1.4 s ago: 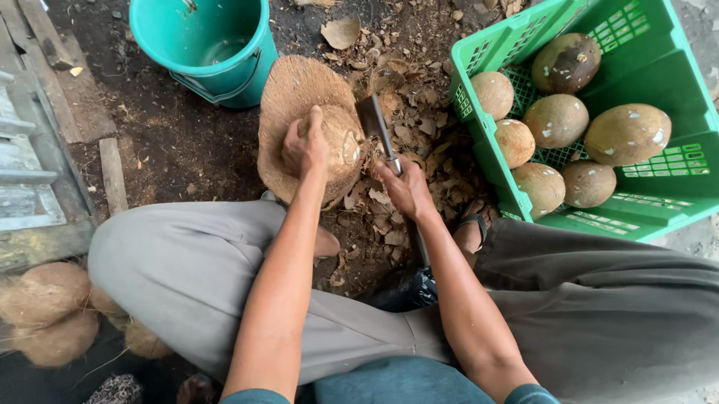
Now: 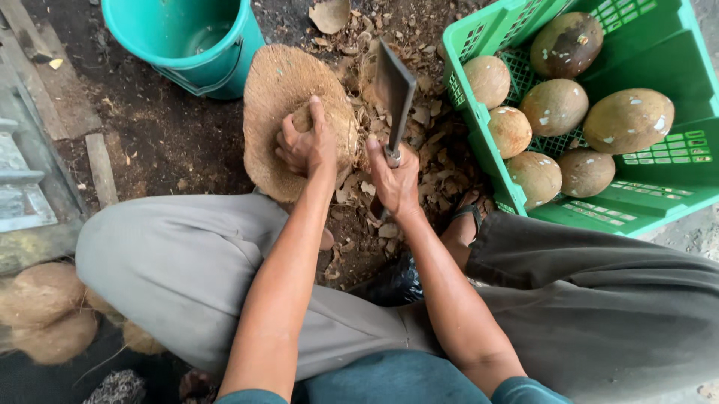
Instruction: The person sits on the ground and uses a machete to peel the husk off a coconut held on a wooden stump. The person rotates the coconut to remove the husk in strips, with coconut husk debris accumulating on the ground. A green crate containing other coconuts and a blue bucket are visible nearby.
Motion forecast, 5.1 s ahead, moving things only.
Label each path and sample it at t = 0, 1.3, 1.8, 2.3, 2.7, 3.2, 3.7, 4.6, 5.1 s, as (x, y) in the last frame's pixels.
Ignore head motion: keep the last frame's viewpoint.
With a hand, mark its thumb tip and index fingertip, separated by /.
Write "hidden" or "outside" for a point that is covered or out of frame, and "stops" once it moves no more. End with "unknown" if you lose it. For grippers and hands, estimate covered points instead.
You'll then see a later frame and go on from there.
broad-bladed machete: (394, 137) (392, 128) (393, 128) (359, 155) (364, 157) (368, 162) (374, 158) (366, 158) (377, 141)
left hand: (316, 98)/(297, 117) (298, 105)/(294, 113) (295, 106)/(290, 116) (298, 109)/(290, 117) (303, 111)/(292, 120) (298, 112)/(289, 120) (297, 111)/(290, 117) (301, 107)/(294, 114) (303, 104)/(292, 113)
right hand: (367, 143)/(372, 169) (366, 137)/(371, 172) (365, 136)/(364, 160) (346, 168)/(361, 186) (347, 173)/(361, 188) (351, 176)/(363, 193) (358, 166)/(369, 180) (348, 168)/(361, 191) (356, 148)/(366, 173)

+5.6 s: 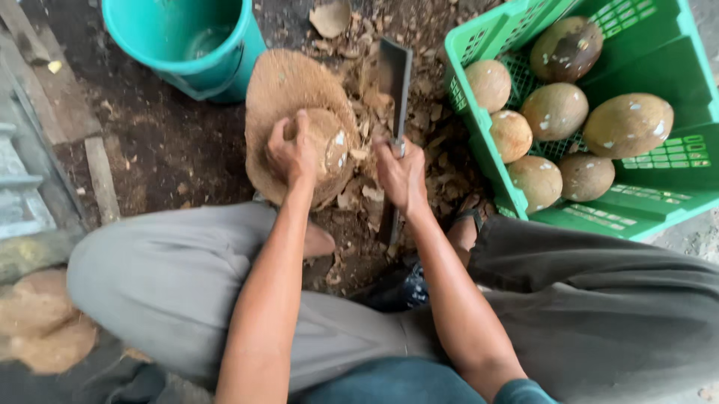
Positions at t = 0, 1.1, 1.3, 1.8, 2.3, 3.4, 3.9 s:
broad-bladed machete: (398, 132) (402, 139) (377, 161) (396, 145) (394, 139) (381, 169) (383, 172)
left hand: (304, 111)/(291, 118) (324, 115)/(301, 110) (315, 112)/(297, 110) stops
right hand: (376, 141)/(381, 165) (380, 144)/(386, 170) (359, 168)/(374, 193) (370, 148)/(378, 175) (372, 144)/(378, 173) (365, 174)/(370, 185) (368, 173)/(373, 181)

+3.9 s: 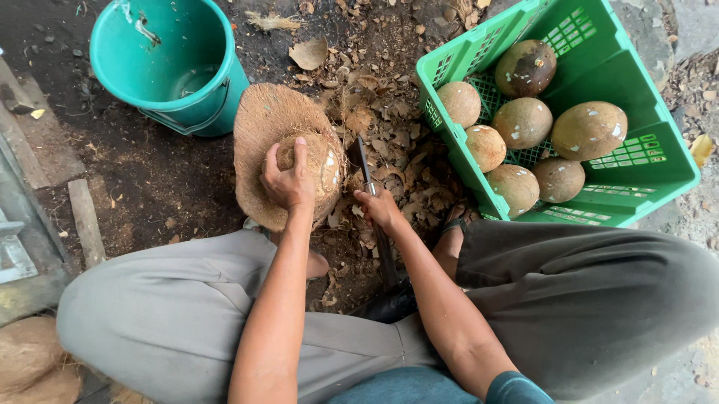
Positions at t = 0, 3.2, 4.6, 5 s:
broad-bladed machete: (371, 191) (367, 214) (407, 149) (381, 170)
left hand: (302, 140)/(283, 145) (299, 146)/(277, 147) (311, 128)/(291, 126) (308, 127)/(293, 131)
right hand: (356, 192)/(362, 200) (392, 148)/(382, 155) (387, 164)/(395, 156) (365, 170)/(369, 192)

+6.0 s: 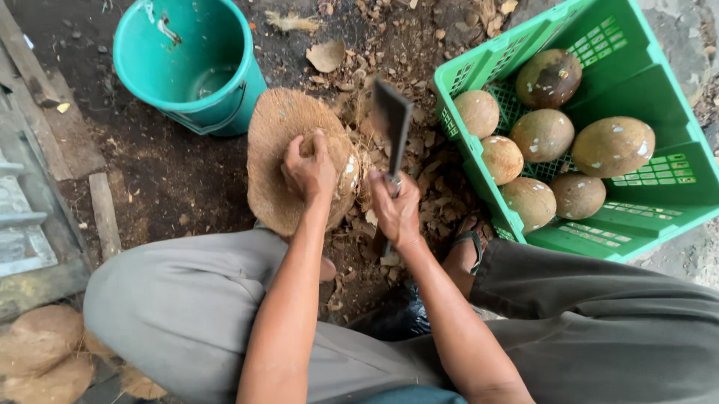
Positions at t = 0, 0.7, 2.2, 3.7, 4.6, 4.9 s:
broad-bladed machete: (394, 171) (408, 163) (394, 168) (383, 184) (417, 154) (380, 166)
left hand: (322, 128)/(307, 134) (325, 126)/(310, 134) (328, 131)/(305, 139) (327, 149)/(295, 147) (323, 126)/(317, 132) (323, 125)/(318, 131)
right hand: (370, 173)/(373, 191) (379, 163)/(381, 190) (376, 167)/(385, 187) (368, 188)/(375, 207) (388, 159)/(392, 196) (363, 172)/(372, 197)

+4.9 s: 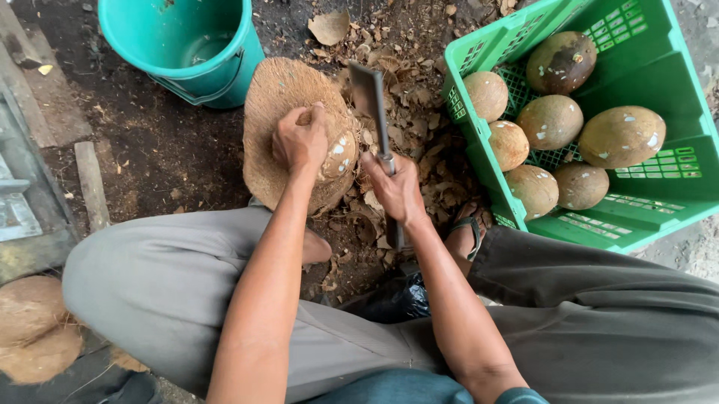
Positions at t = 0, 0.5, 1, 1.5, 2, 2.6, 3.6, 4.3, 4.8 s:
broad-bladed machete: (384, 151) (411, 136) (406, 147) (372, 160) (412, 152) (394, 173) (400, 160) (379, 170) (383, 181)
left hand: (326, 107)/(319, 113) (319, 107)/(317, 113) (318, 104)/(315, 112) (324, 102)/(318, 111) (329, 107)/(321, 114) (343, 135)/(306, 114) (310, 117)/(296, 116) stops
right hand: (366, 158)/(375, 184) (382, 144)/(385, 176) (378, 156)/(377, 183) (365, 167)/(368, 187) (383, 153)/(384, 183) (380, 174)/(386, 185) (375, 162)/(380, 180) (358, 172)/(371, 194) (365, 180)/(375, 193)

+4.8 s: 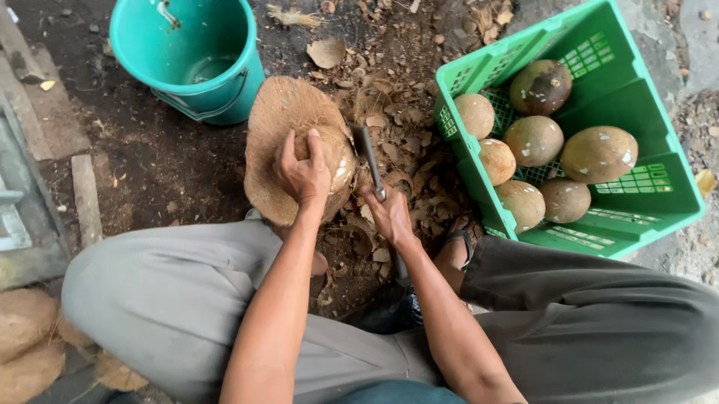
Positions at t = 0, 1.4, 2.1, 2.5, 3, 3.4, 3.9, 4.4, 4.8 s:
broad-bladed machete: (377, 185) (389, 160) (412, 157) (414, 160) (375, 168) (375, 180) (386, 159) (370, 172) (382, 161)
left hand: (311, 122)/(290, 120) (316, 117)/(302, 126) (319, 120)/(303, 127) (321, 122)/(301, 128) (325, 125)/(306, 131) (324, 125)/(301, 128) (289, 130)/(285, 138) (311, 151)/(290, 149) (315, 148)/(293, 147)
right hand: (360, 184)/(370, 196) (369, 164)/(375, 187) (382, 155)/(380, 178) (382, 155)/(378, 178) (360, 173)/(366, 193) (360, 189)/(372, 204) (364, 160)/(371, 183) (358, 176)/(368, 196) (365, 171)/(375, 192)

